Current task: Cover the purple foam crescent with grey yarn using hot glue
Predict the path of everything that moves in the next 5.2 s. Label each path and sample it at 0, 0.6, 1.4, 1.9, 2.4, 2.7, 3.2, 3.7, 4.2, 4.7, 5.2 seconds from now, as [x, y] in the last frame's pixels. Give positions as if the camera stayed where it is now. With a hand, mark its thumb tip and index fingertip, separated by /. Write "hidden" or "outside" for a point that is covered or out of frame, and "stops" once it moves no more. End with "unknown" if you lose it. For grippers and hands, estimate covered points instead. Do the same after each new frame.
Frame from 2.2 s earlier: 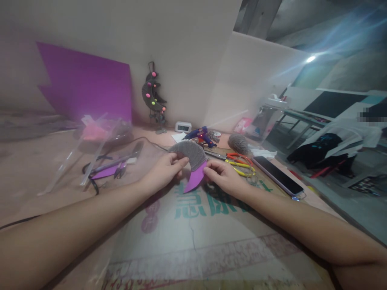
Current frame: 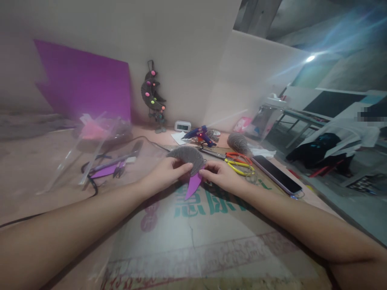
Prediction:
purple foam crescent partly wrapped in grey yarn: [193, 160] [191, 157] [192, 160] [193, 162] [194, 160] [195, 160] [194, 159] [198, 159] [199, 161] [199, 165] [201, 163]
left hand: [194, 165]/[188, 176] [191, 159]/[184, 172] [193, 160]/[184, 172] [194, 164]/[186, 176] [195, 166]/[187, 177] [195, 167]/[188, 178] [194, 163]/[188, 176] [185, 155]/[180, 142] [189, 164]/[193, 153] [188, 163]/[187, 161] [190, 165]/[189, 158]
right hand: [199, 172]/[202, 178] [198, 172]/[200, 180] [199, 174]/[199, 182] [201, 171]/[205, 180] [201, 170]/[203, 177] [200, 170]/[203, 177] [200, 169]/[204, 176] [209, 159]/[211, 168] [208, 159]/[210, 169] [208, 161]/[209, 169] [210, 155]/[211, 164]

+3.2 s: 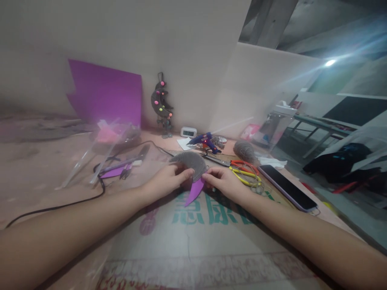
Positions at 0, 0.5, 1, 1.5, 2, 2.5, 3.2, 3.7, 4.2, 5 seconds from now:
purple foam crescent partly wrapped in grey yarn: [196, 165] [200, 166] [200, 168] [201, 172] [203, 169] [200, 157] [196, 152] [197, 153] stops
loose length of grey yarn: [258, 188] [258, 188] hidden hidden hidden hidden [250, 181] [246, 179] [243, 176] hidden
left hand: [195, 170]/[189, 182] [187, 160]/[183, 148] [191, 170]/[195, 159] [190, 169]/[189, 167] [192, 171]/[191, 164] [188, 162]/[187, 167] stops
right hand: [201, 176]/[205, 183] [210, 166]/[213, 175] [210, 166]/[212, 176] [209, 168]/[211, 177] [212, 162]/[213, 172] [223, 148]/[221, 151] [244, 172]/[243, 169] unknown

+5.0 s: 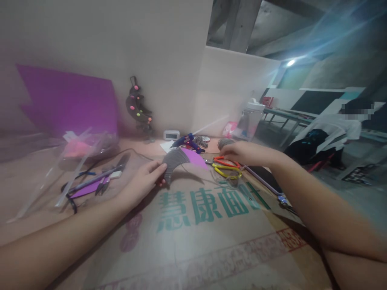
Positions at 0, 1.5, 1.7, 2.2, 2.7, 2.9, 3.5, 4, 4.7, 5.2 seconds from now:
purple foam crescent partly wrapped in grey yarn: [179, 157] [180, 159] [179, 158] [181, 160] [191, 192] [193, 196] [193, 187] stops
scissors with red and yellow handles: [214, 164] [214, 164] [211, 164] [217, 152] [217, 154] [202, 170] [189, 170] stops
blue hot glue gun: [187, 142] [187, 142] [187, 142] [187, 142] [187, 142] [187, 142] [186, 148] [184, 136] [198, 123] [198, 125]
left hand: [168, 165]/[169, 172] [170, 166]/[170, 172] [169, 166]/[170, 172] [170, 167]/[170, 174] [178, 186]/[173, 192] [180, 189]/[174, 194] [181, 183]/[179, 190] stops

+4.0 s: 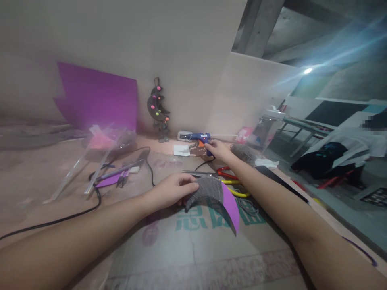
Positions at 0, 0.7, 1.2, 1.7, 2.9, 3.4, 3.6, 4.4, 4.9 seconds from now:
blue hot glue gun: [203, 139] [218, 127] [219, 130] [215, 137] [193, 141] [201, 143] [202, 143] [202, 143] [202, 139]
right hand: [205, 146]/[207, 149] [220, 135]/[222, 130] [212, 136]/[214, 137] [210, 142]/[211, 142] [191, 146]/[192, 149] [201, 148]/[204, 150] [213, 159]/[212, 153] [207, 145]/[211, 148] [209, 144]/[210, 145]

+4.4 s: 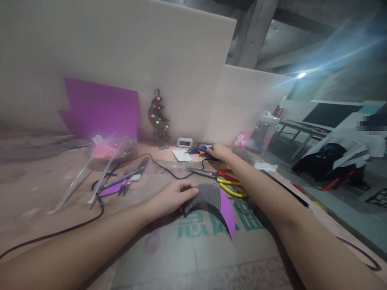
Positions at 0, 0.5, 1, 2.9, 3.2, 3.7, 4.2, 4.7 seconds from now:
purple foam crescent partly wrapped in grey yarn: [210, 197] [210, 197] [210, 198] [208, 190] [202, 178] [201, 180] [202, 177] [201, 180]
scissors with red and yellow handles: [218, 177] [218, 177] [218, 177] [233, 161] [230, 168] [223, 182] stops
left hand: [199, 190]/[195, 197] [199, 191]/[196, 197] [200, 192]/[197, 198] [197, 186]/[193, 193] [192, 178]/[188, 187] [191, 176]/[190, 185] [190, 175]/[192, 176] [190, 177]/[192, 175]
right hand: [206, 151]/[211, 153] [208, 150]/[209, 150] [202, 154]/[204, 147] [236, 171]/[230, 153] unknown

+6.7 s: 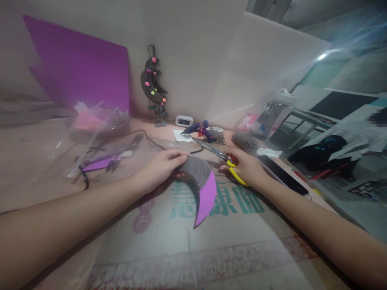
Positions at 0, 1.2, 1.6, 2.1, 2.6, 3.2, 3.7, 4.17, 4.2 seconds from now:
purple foam crescent partly wrapped in grey yarn: [200, 172] [199, 170] [198, 160] [205, 152] [207, 164] [192, 160] [197, 163] [193, 156] [194, 156]
left hand: [192, 158]/[193, 160] [190, 162]/[189, 153] [188, 155]/[187, 150] [191, 155]/[187, 160] [199, 156]/[192, 174] [193, 157]/[187, 164] [193, 156]/[185, 165] [190, 154]/[185, 160] [190, 154]/[185, 161]
right hand: [220, 167]/[221, 152] [235, 152]/[229, 151] [211, 176]/[211, 183] [216, 170]/[218, 180] [221, 173]/[220, 174] [220, 170]/[221, 160] [223, 176]/[218, 158] [224, 168]/[222, 165] [223, 169]/[222, 161]

